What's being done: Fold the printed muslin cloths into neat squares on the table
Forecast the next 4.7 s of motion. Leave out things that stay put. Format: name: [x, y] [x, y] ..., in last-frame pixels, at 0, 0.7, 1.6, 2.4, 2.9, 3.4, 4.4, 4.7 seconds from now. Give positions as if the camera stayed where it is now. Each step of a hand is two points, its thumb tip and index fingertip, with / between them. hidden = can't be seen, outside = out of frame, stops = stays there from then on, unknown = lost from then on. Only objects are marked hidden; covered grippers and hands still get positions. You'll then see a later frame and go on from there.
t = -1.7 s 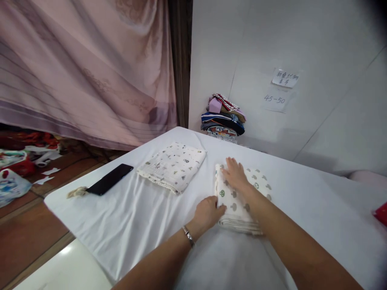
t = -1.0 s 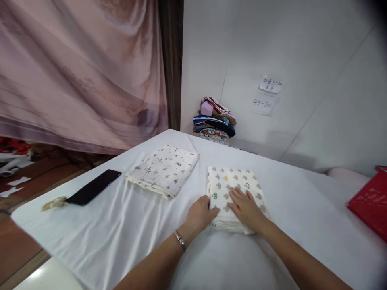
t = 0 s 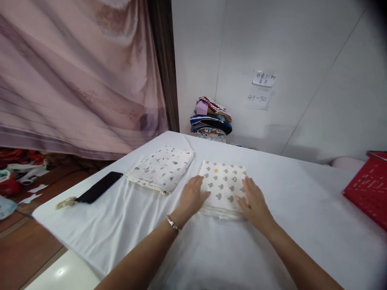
left hand: [207, 194]/[204, 180] [217, 211]/[218, 206] [221, 208]/[220, 209] [222, 212]/[220, 209] [221, 209]/[219, 211] [222, 212]/[219, 210] [220, 211]/[220, 210] [219, 213]/[218, 214]
right hand: [238, 200]/[241, 182] [234, 214]/[229, 209] [234, 212]/[228, 209] [234, 211]/[230, 212] [232, 214]/[229, 212] [232, 215]/[230, 213] [232, 214]/[228, 211] [233, 215]/[227, 211]

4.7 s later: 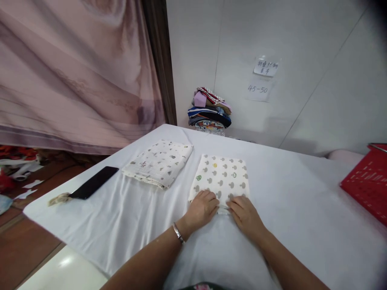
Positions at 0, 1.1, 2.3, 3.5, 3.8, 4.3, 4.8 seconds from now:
white muslin cloth with grey tree print: [221, 180] [219, 179] [222, 182] [236, 190] stops
left hand: [218, 206]/[217, 207] [221, 206]/[220, 209] [220, 194]/[217, 181] [220, 203]/[219, 191] [224, 192]/[224, 180] [202, 176]/[201, 168] [201, 170]/[205, 166]
right hand: [232, 208]/[226, 205] [232, 195]/[225, 191] [230, 183]/[229, 175] [252, 178]/[248, 168] [226, 205]/[225, 190] [234, 230]/[229, 209] [234, 226]/[227, 210]

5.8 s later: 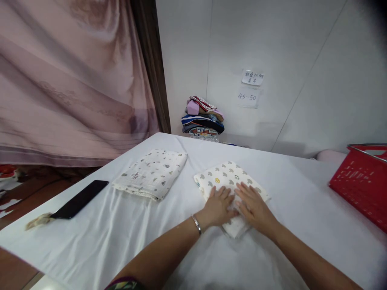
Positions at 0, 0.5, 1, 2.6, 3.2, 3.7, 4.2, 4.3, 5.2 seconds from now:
white muslin cloth with grey tree print: [231, 192] [230, 194] [231, 196] [238, 201] [228, 201] [228, 202] [229, 203] [229, 203] [234, 204]
right hand: [240, 203]/[233, 190] [245, 191]/[245, 182] [252, 185]/[251, 179] [250, 183]/[246, 191] [246, 190]/[240, 195] [242, 188]/[243, 179] [239, 188]/[239, 173] [238, 188]/[238, 173] [231, 200]/[228, 180]

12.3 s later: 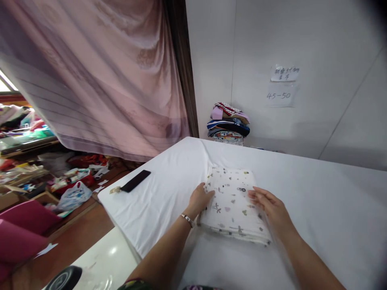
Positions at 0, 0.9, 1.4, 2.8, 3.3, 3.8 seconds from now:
white muslin cloth with small mixed print: [233, 203] [241, 200] [265, 208] [242, 201] stops
left hand: [212, 191]/[205, 184] [247, 197]/[251, 192] [218, 195]/[212, 185] [210, 207]/[214, 207] [220, 210]/[225, 203] [184, 198]/[193, 194]
right hand: [258, 194]/[253, 189] [263, 199]/[257, 189] unknown

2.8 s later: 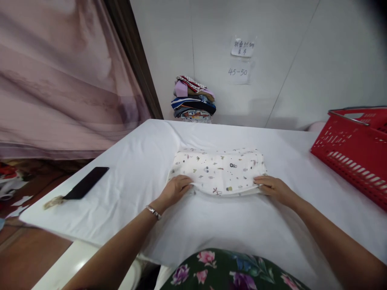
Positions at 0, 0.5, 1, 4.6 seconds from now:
white muslin cloth with small mixed print: [219, 172] [219, 172] [217, 172] [233, 179]
left hand: [191, 185]/[194, 184] [202, 184]/[205, 178] [162, 185]/[171, 178] [177, 207]/[182, 204]
right hand: [258, 187]/[254, 183] [262, 155]/[257, 153] [263, 186]/[263, 193] [303, 228]/[295, 213]

